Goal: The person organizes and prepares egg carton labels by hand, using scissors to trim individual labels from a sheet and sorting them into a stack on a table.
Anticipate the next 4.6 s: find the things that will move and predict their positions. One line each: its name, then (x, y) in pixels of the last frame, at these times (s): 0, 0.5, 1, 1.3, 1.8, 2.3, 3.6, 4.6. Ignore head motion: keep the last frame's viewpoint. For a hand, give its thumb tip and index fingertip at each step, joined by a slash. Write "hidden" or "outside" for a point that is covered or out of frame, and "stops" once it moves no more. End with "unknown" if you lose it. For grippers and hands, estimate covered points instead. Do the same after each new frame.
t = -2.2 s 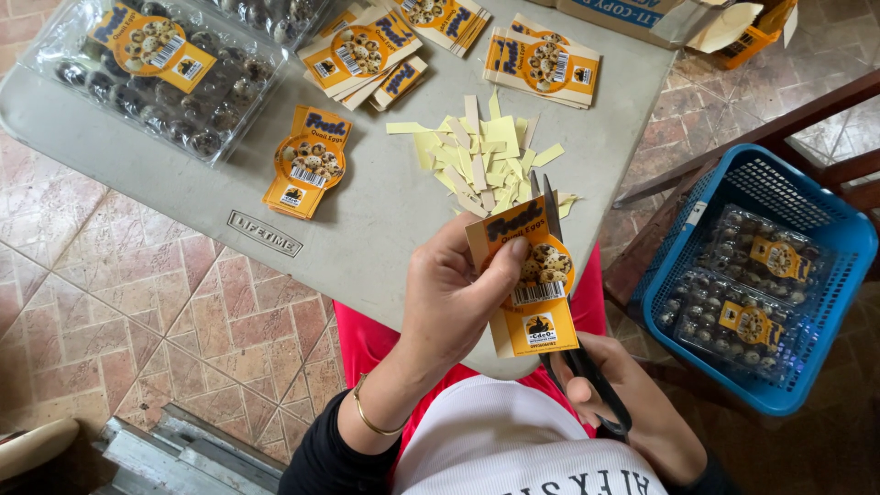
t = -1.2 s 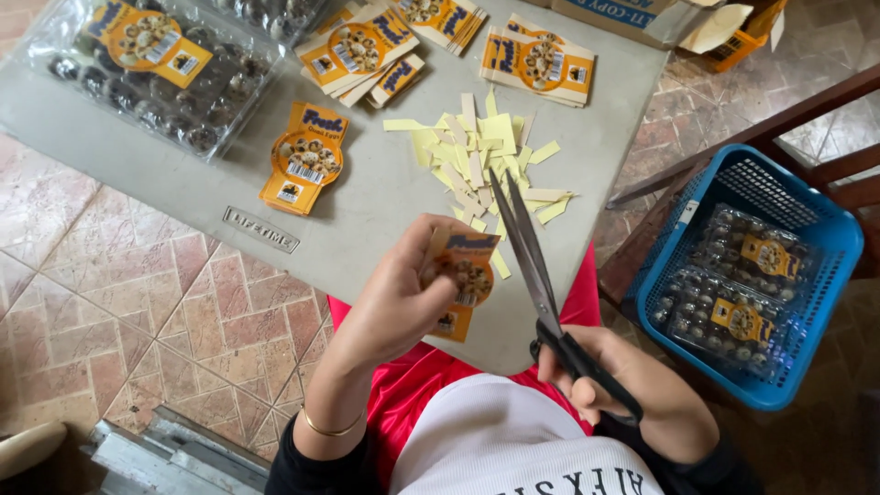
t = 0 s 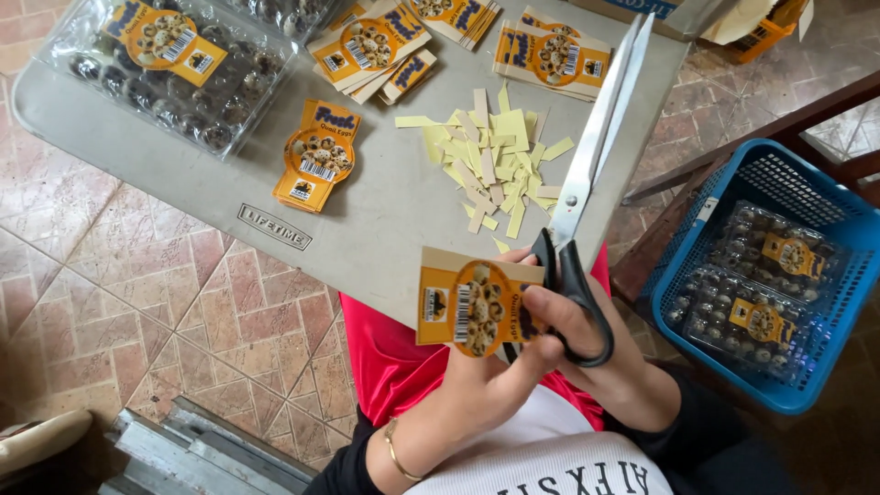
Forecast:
black-handled scissors: (568, 210) (551, 220) (530, 311) (544, 318) stops
orange quail egg label: (481, 305) (468, 305) (408, 182) (431, 160) (438, 155) (437, 153) (435, 154) (451, 169)
left hand: (550, 346)/(527, 263) (506, 284)/(507, 254) (446, 214)/(454, 233) (470, 214)/(468, 197) (475, 216)/(478, 203) (474, 211)/(475, 199) (475, 215)/(476, 200) (487, 226)/(492, 213)
right hand: (525, 291)/(494, 288) (516, 302)/(518, 328) (554, 392)/(539, 384) (556, 403)/(555, 388) (558, 399)/(560, 388) (552, 396)/(564, 390) stops

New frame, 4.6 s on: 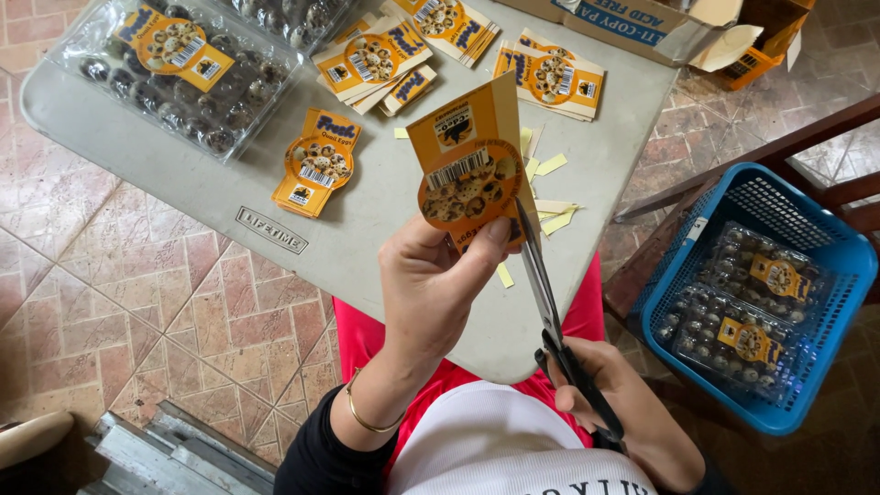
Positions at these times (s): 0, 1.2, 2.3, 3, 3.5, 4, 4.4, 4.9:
orange quail egg label: (469, 172) (475, 181) (484, 189) (479, 190) (469, 200) (490, 230) (494, 239) (493, 240)
left hand: (501, 228)/(506, 215) (507, 236)/(510, 224) (510, 240)/(510, 241) (509, 242)/(508, 236) (480, 219)/(477, 185) (502, 229)/(506, 210) (504, 238)/(503, 229) (502, 238)/(503, 229)

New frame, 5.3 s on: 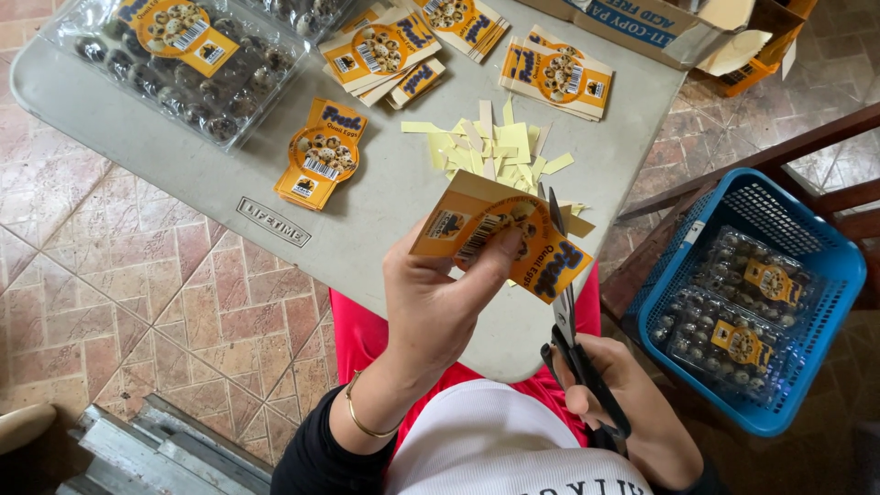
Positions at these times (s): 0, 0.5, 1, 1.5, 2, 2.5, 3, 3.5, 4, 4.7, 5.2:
orange quail egg label: (500, 234) (493, 228) (491, 227) (484, 219) (482, 222) (487, 237) (488, 237) (487, 222) (487, 224) (501, 237) (491, 239)
left hand: (510, 237)/(510, 222) (508, 236)/(513, 228) (506, 233)/(511, 223) (497, 226)/(499, 210) (491, 229)/(499, 207) (502, 241)/(512, 221) (501, 240)/(513, 220) (496, 226)/(504, 214) (495, 226)/(499, 224) (509, 242)/(522, 222) (500, 238)/(518, 216)
right hand: (574, 399)/(574, 393) (574, 398)/(578, 392) (573, 401)/(567, 390) (550, 397)/(569, 390) (545, 396)/(568, 388) (563, 399)/(560, 385) (550, 397)/(567, 390) (550, 394)/(565, 385) (552, 399)/(569, 392) (569, 398)/(568, 391) (546, 394)/(570, 388)

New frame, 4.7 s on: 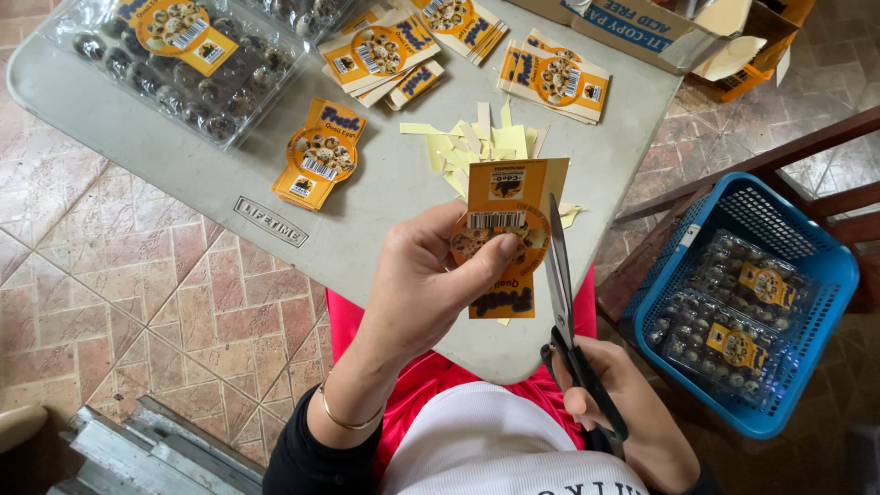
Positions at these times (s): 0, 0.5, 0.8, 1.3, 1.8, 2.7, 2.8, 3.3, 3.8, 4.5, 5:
orange quail egg label: (503, 238) (494, 239) (497, 246) (501, 249) (503, 250) (498, 250) (496, 252) (493, 254) (505, 261) (505, 263) (536, 276)
left hand: (512, 242)/(524, 224) (502, 239)/(520, 218) (505, 248)/(523, 234) (509, 252)/(527, 245) (513, 253)/(524, 253) (500, 258)/(497, 271) (499, 258)/(494, 273) (496, 263)/(498, 275) (507, 271)/(501, 284) (519, 262)/(516, 276) (548, 256)/(510, 271)
right hand: (569, 399)/(568, 392) (545, 395)/(569, 389) (570, 403)/(564, 393) (575, 405)/(573, 394) (576, 406)/(566, 392) (572, 403)/(575, 396) (570, 404)/(575, 397) (567, 407)/(573, 400) (586, 410)/(570, 394) (585, 412)/(577, 394) (593, 407)/(564, 391)

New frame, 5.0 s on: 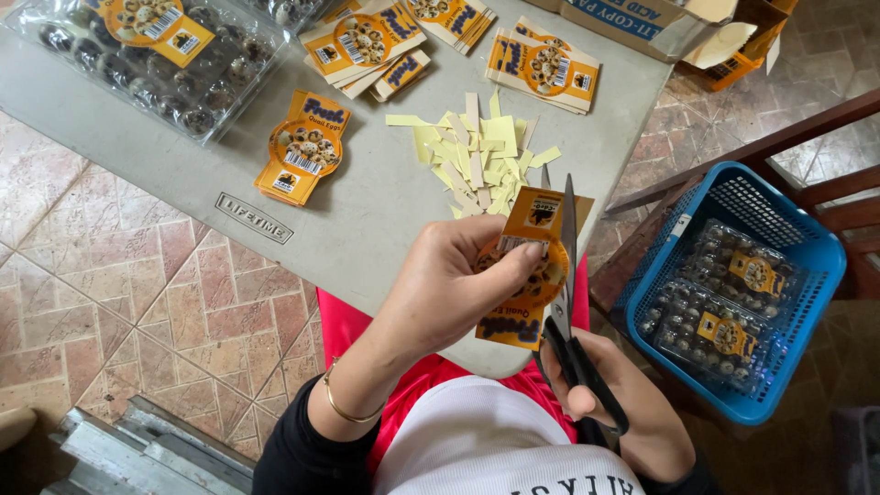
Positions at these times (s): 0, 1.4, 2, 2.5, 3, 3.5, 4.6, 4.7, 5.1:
black-handled scissors: (561, 308) (581, 291) (581, 292) (579, 290) (548, 269) (538, 239) (525, 235) stops
orange quail egg label: (524, 268) (555, 260) (554, 260) (553, 260) (430, 154) (460, 164) (475, 167) (479, 171) (478, 175)
left hand: (535, 247)/(497, 264) (555, 246)/(569, 257) (556, 247)/(569, 259) (554, 248)/(571, 259) (439, 140)/(443, 115) (475, 141)/(475, 135) (469, 164)/(496, 152) (473, 173)/(503, 163) (502, 182)/(512, 176)
right hand: (583, 399)/(555, 383) (597, 385)/(559, 374) (585, 381)/(562, 374) (577, 373)/(567, 377) (554, 354)/(552, 359) (546, 320)/(541, 328) (536, 314)/(534, 325) stops

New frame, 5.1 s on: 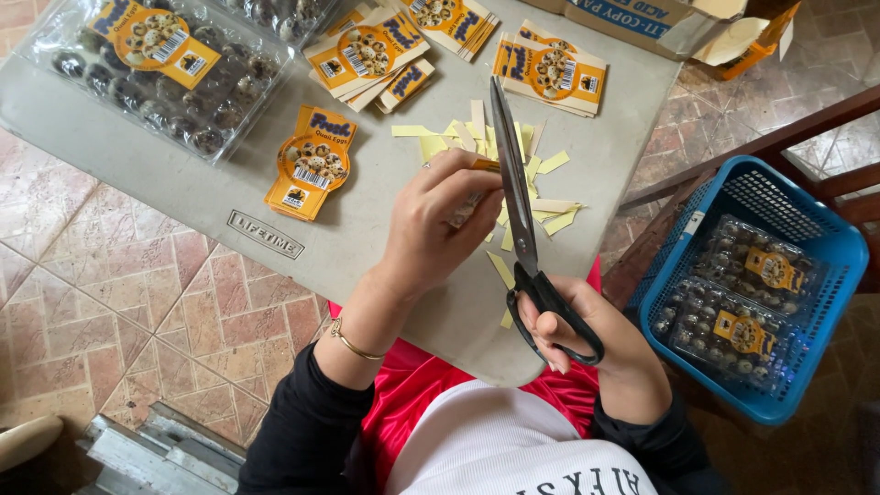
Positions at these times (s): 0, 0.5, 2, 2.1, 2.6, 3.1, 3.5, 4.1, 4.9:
black-handled scissors: (524, 243) (524, 241) (529, 236) (529, 234) (525, 232) (525, 237) (524, 237) (521, 236) (523, 156)
orange quail egg label: (474, 186) (460, 171) (445, 163) (434, 154) (299, 144) (302, 150) (223, 97) (278, 121) (361, 161)
left hand: (498, 192)/(508, 185) (475, 170)/(481, 167) (437, 157)/(429, 108) (426, 147)/(382, 95) (300, 141)/(283, 119) (283, 135)/(286, 129) (209, 127)/(142, 61) (237, 143)/(221, 128) (327, 190)/(324, 189)
right hand: (535, 322)/(535, 333) (534, 322)/(528, 329) (543, 320)/(524, 323) (543, 318)/(524, 320) (539, 315)/(522, 319) (536, 316)/(521, 322) (537, 318)/(521, 322) (527, 314)/(515, 321) (598, 177)/(591, 158)

